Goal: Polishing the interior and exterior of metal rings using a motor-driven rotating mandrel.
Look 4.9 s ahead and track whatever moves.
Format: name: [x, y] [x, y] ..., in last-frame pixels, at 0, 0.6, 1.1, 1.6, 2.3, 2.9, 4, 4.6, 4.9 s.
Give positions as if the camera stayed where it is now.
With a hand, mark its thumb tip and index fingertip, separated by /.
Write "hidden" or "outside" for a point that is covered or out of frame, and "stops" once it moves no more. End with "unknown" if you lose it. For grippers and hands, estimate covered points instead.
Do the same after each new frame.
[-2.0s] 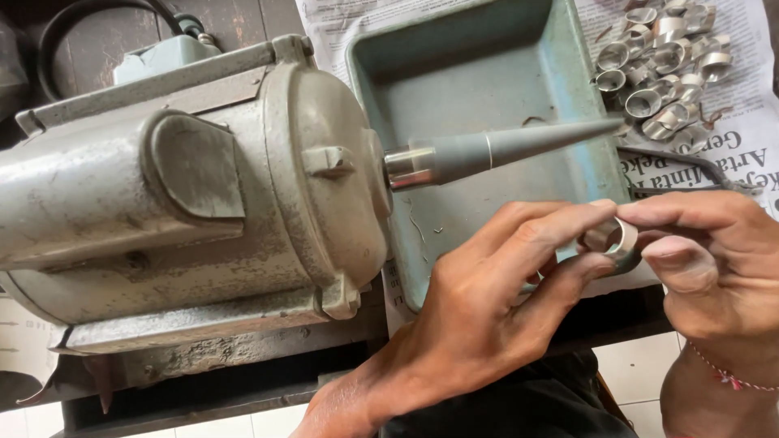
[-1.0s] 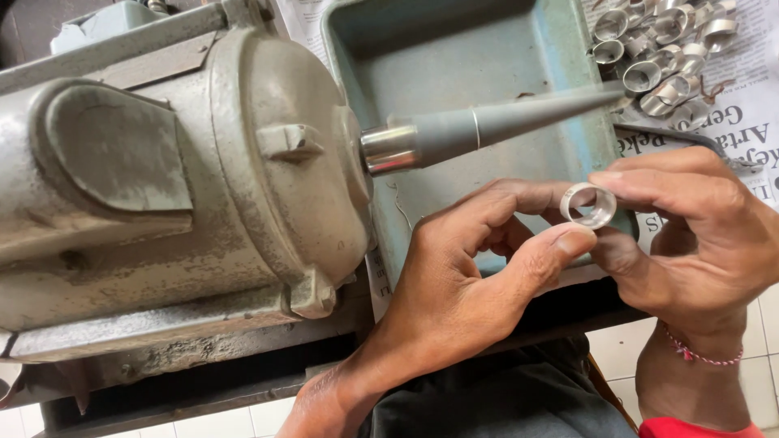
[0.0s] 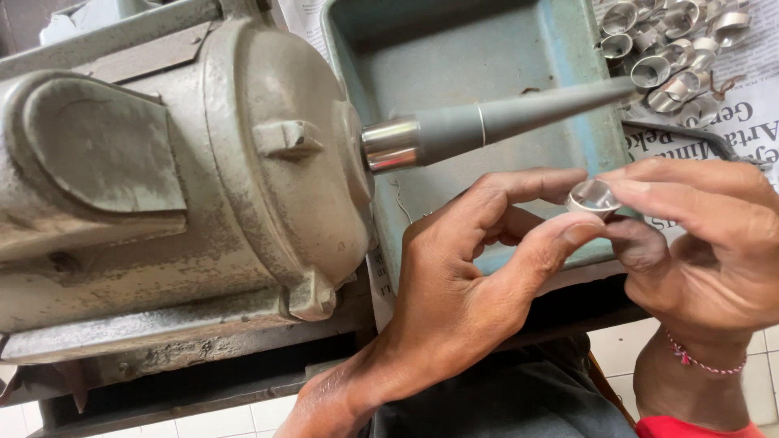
silver ring with patterned face: [593, 200] [585, 194] [591, 188] [591, 190] [621, 149] [672, 116] [579, 107] [578, 108] [573, 107]
left hand: [581, 225]/[581, 185] [547, 199]/[564, 180] [555, 203]/[571, 185] [559, 210]/[571, 188] [559, 209]/[571, 202] [565, 215]/[581, 206] [578, 223]/[594, 211] [591, 234]/[604, 217] [596, 238]/[607, 223]
right hand: [622, 221]/[633, 185] [625, 194]/[615, 176] [617, 186]/[614, 162] [570, 224]/[601, 151] [595, 172]/[629, 123] [646, 138]/[696, 89] [560, 128]/[573, 77] [562, 132]/[576, 76] [553, 122]/[573, 77]

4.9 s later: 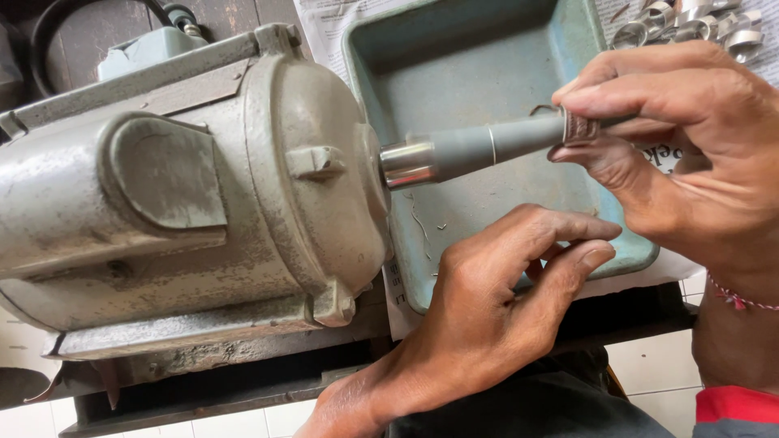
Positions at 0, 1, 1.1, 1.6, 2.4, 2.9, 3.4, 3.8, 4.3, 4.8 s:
silver ring with patterned face: [579, 127] [574, 132] [577, 131] [577, 129] [598, 128] [598, 131] [648, 121] [614, 124] [596, 133] [589, 130]
left hand: [602, 252]/[612, 238] [607, 264]/[609, 249] [608, 264]/[610, 249] [610, 265]/[611, 250] [612, 265]/[610, 252] [609, 268]/[612, 253] [610, 265]/[612, 255] [613, 267]/[616, 254] [614, 272]/[613, 258] [610, 275]/[597, 273]
right hand: [561, 140]/[580, 98] [554, 167]/[577, 105] [555, 165]/[575, 107] [565, 147]/[581, 115] [575, 143]/[599, 109] [575, 155]/[596, 115] [619, 144]/[673, 89] [591, 137]/[618, 94] [575, 154]/[585, 105] [560, 154]/[564, 137]

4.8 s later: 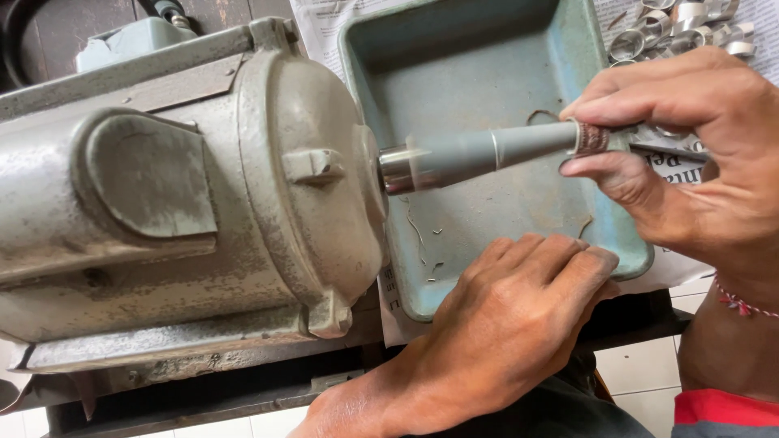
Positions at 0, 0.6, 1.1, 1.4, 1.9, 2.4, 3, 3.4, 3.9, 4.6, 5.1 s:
silver ring with patterned face: [589, 137] [576, 137] [574, 132] [569, 132] [561, 133] [567, 139] [562, 134] [562, 146] [564, 143] [623, 125] [688, 240]
left hand: [606, 283]/[593, 280] [602, 283]/[585, 285] [604, 285]/[586, 284] [605, 285]/[587, 284] [606, 284]/[583, 287] [607, 283]/[582, 285] [610, 284]/[585, 285] [603, 277]/[580, 288] [606, 278]/[581, 289] [594, 272]/[577, 290] [612, 269]/[615, 208]
right hand: [560, 160]/[563, 143] [549, 165]/[558, 120] [551, 154]/[558, 119] [546, 150]/[552, 130] [538, 148]/[542, 140] [545, 158]/[549, 120] [543, 149]/[540, 129] [554, 167]/[561, 117] [541, 162]/[558, 106] [597, 142]/[609, 93] [714, 265]/[670, 203]

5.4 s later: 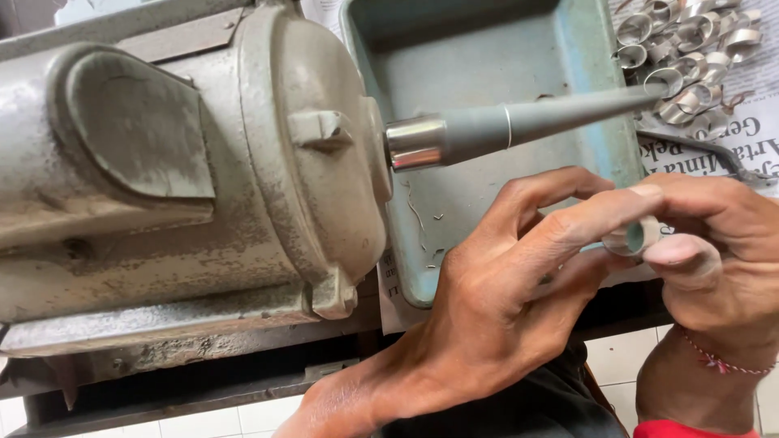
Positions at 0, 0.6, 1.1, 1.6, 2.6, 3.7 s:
silver ring with patterned face: [631, 235] [627, 233] [611, 230] [666, 182] [652, 116] [600, 121]
left hand: [615, 254]/[638, 202] [640, 278]/[639, 209] [629, 263]/[623, 202] [612, 238]/[616, 187] [610, 244]/[624, 203] [607, 252]/[636, 233]
right hand: [674, 243]/[618, 228] [655, 247]/[674, 209] [619, 245]/[618, 200] [645, 206]/[683, 150] [631, 137]/[655, 87] [577, 144]/[604, 91]

